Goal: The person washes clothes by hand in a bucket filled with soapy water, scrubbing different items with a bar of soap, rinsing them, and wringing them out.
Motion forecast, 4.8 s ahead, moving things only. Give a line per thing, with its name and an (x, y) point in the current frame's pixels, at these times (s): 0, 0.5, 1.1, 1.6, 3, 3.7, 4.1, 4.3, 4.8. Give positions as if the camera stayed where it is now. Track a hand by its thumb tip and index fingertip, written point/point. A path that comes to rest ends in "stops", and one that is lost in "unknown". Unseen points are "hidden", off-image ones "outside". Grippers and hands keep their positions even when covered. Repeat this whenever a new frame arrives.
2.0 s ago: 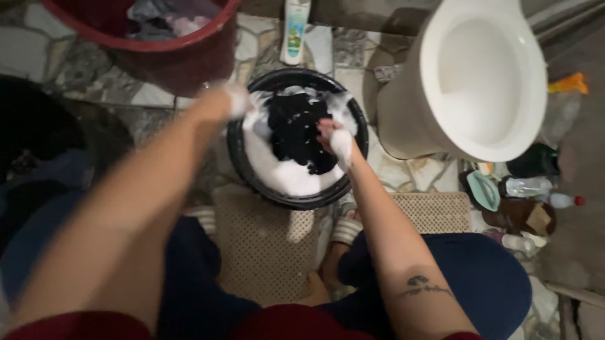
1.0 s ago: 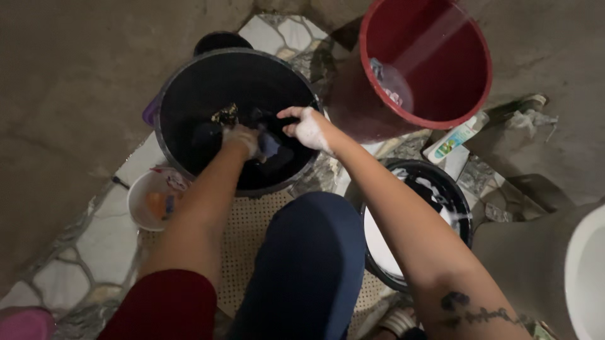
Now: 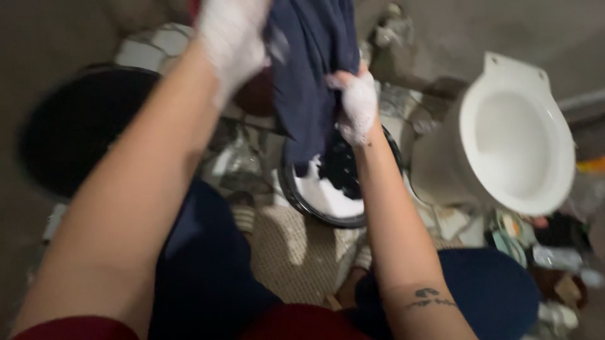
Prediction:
navy blue garment: (310, 71) (332, 185) (322, 175) (320, 167) (340, 154) stops
black garment: (340, 168) (340, 168) (340, 168) (340, 168) (388, 174) (358, 175) (373, 187) (362, 194) (365, 176)
orange soap bar: hidden hidden hidden hidden (430, 182) (415, 190) (408, 194) (393, 194) (357, 171)
left hand: outside (326, 174)/(318, 163) (302, 224)/(303, 212) (341, 193)/(343, 188) (354, 183)/(363, 163) (369, 141)/(364, 142) (362, 159)/(359, 142) (336, 179)/(331, 175) (333, 170)/(332, 169)
right hand: (333, 83)/(334, 56) (351, 183)/(352, 171) (351, 201)/(352, 190) (335, 227)/(339, 221) (421, 163)/(409, 146) (383, 183)/(385, 165) (410, 165)/(400, 158) (393, 165)/(389, 159) (332, 189)/(340, 180)

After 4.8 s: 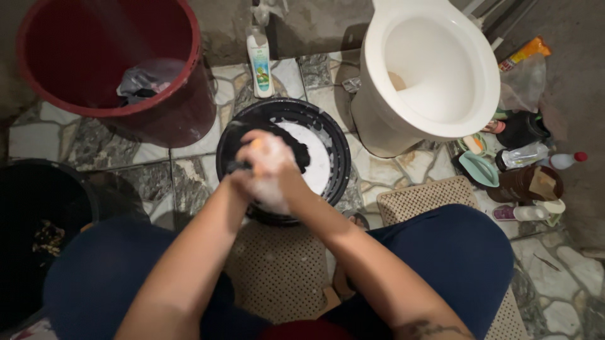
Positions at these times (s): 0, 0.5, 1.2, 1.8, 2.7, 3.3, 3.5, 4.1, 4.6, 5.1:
black garment: (279, 151) (282, 170) (296, 163) (271, 160) (258, 155) (271, 176) (278, 171) (273, 172) (278, 157) (266, 160)
orange soap bar: (256, 156) hidden hidden (253, 151) (268, 160) (279, 168) (294, 155) (300, 156) (306, 160) (256, 177)
left hand: (256, 154)/(256, 153) (277, 157)/(272, 149) (271, 159)/(265, 153) (255, 139)/(264, 139) (261, 131)/(275, 132) (274, 126)/(269, 128) (278, 134)/(269, 134) (287, 151)/(284, 136) (292, 168)/(290, 162) (272, 148)/(277, 147)
right hand: (236, 186)/(243, 172) (280, 148)/(278, 139) (275, 158)/(269, 149) (297, 171)/(302, 163) (281, 125)/(277, 115) (266, 139)/(265, 137) (289, 132)/(291, 128) (297, 127)/(292, 130) (302, 131)/(303, 136) (250, 194)/(250, 190)

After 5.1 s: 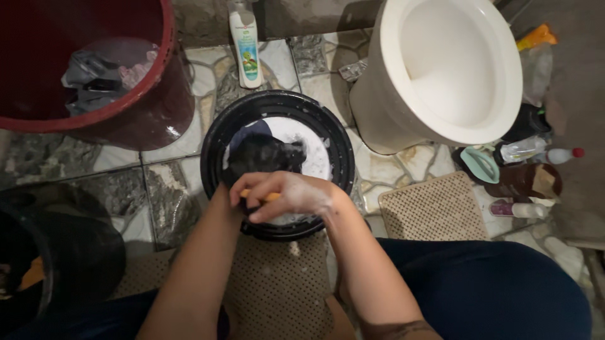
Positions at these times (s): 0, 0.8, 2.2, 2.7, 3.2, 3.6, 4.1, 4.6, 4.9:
black garment: (263, 159) (248, 157) (270, 162) (250, 159) (258, 166) (259, 144) (260, 169) (268, 156) (270, 151)
orange soap bar: (263, 195) hidden hidden hidden hidden (254, 124) hidden hidden hidden
left hand: (269, 146)/(274, 144) (258, 131)/(246, 122) (243, 128)/(256, 123) (252, 128)/(266, 122) (254, 123)/(271, 118) (240, 91)/(257, 98) (257, 139)/(271, 141) (258, 136)/(274, 135) (256, 132)/(273, 128)
right hand: (258, 217)/(256, 211) (245, 148)/(242, 131) (253, 149)/(251, 142) (268, 128)/(259, 122) (275, 123)/(261, 108) (288, 121)/(286, 112) (260, 142)/(270, 131) (269, 131)/(266, 120) (283, 129)/(275, 123)

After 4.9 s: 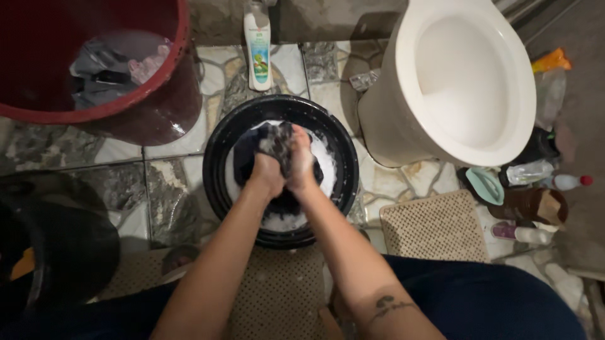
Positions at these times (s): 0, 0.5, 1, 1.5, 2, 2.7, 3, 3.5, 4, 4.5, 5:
black garment: (280, 156) (298, 144) (298, 168) (293, 173) (283, 166) (285, 155) (282, 140) (283, 169) (286, 170) (277, 158) (271, 172)
left hand: (267, 136)/(285, 133) (277, 113)/(291, 123) (289, 142)/(291, 153) (316, 150)/(314, 143) (303, 147)/(307, 149) (297, 153)/(298, 141) (256, 121)/(266, 115) (263, 149)/(283, 148) (271, 157)/(287, 157) (253, 141)/(272, 135) (259, 153)/(275, 142)
right hand: (295, 135)/(287, 128) (300, 150)/(308, 118) (282, 146)/(286, 145) (310, 158)/(298, 120) (273, 133)/(281, 130) (308, 150)/(306, 122) (343, 129)/(339, 121) (281, 137)/(282, 142) (309, 176)/(311, 159) (304, 186)/(308, 169) (306, 162)/(308, 150)

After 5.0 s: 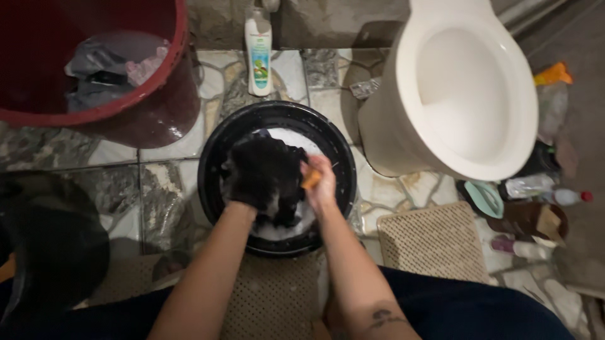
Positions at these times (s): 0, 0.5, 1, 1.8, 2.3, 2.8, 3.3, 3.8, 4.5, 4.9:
black garment: (267, 175) (260, 171) (267, 175) (269, 179) (274, 170) (255, 167) (278, 176) (270, 177) (278, 174) (288, 150)
orange soap bar: (311, 178) (301, 157) (288, 133) (274, 151) (273, 140) (254, 142) (306, 138) (290, 139) (299, 146) (243, 126)
left hand: (255, 156)/(271, 144) (256, 140)/(274, 131) (265, 145)/(281, 136) (278, 148)/(275, 134) (282, 144)/(280, 131) (276, 144)/(273, 134) (295, 157)/(293, 147) (294, 151)/(290, 142) (294, 136)/(302, 132) (240, 107)/(252, 104)
right hand: (302, 165)/(304, 154) (275, 155)/(268, 144) (278, 136)/(274, 132) (316, 150)/(305, 143) (323, 130)/(308, 126) (268, 154)/(260, 141) (294, 143)/(295, 127) (296, 146)/(295, 134) (305, 162)/(316, 134) (339, 149)/(333, 135)

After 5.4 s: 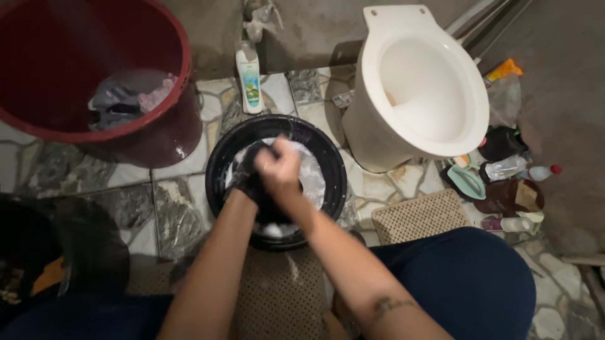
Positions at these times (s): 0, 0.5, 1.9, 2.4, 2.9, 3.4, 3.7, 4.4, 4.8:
black garment: (257, 179) (258, 180) (266, 153) (257, 139) (297, 141) (285, 171) (279, 176) (312, 164) (278, 158)
orange soap bar: (281, 142) (252, 139) (309, 176) (286, 223) stops
left hand: (260, 141)/(269, 140) (251, 138)/(258, 137) (245, 137)/(261, 130) (227, 113)/(244, 104) (318, 94)/(324, 114) (302, 116)/(313, 130) (224, 123)/(246, 130) (305, 195)/(294, 191) (269, 118)/(274, 123)
right hand: (264, 149)/(271, 143) (250, 152)/(254, 139) (318, 165)/(306, 159) (290, 190)/(285, 187) (306, 149)/(299, 105) (271, 170)/(268, 153) (312, 133)/(305, 131) (324, 116)/(323, 116) (304, 164)/(312, 155)

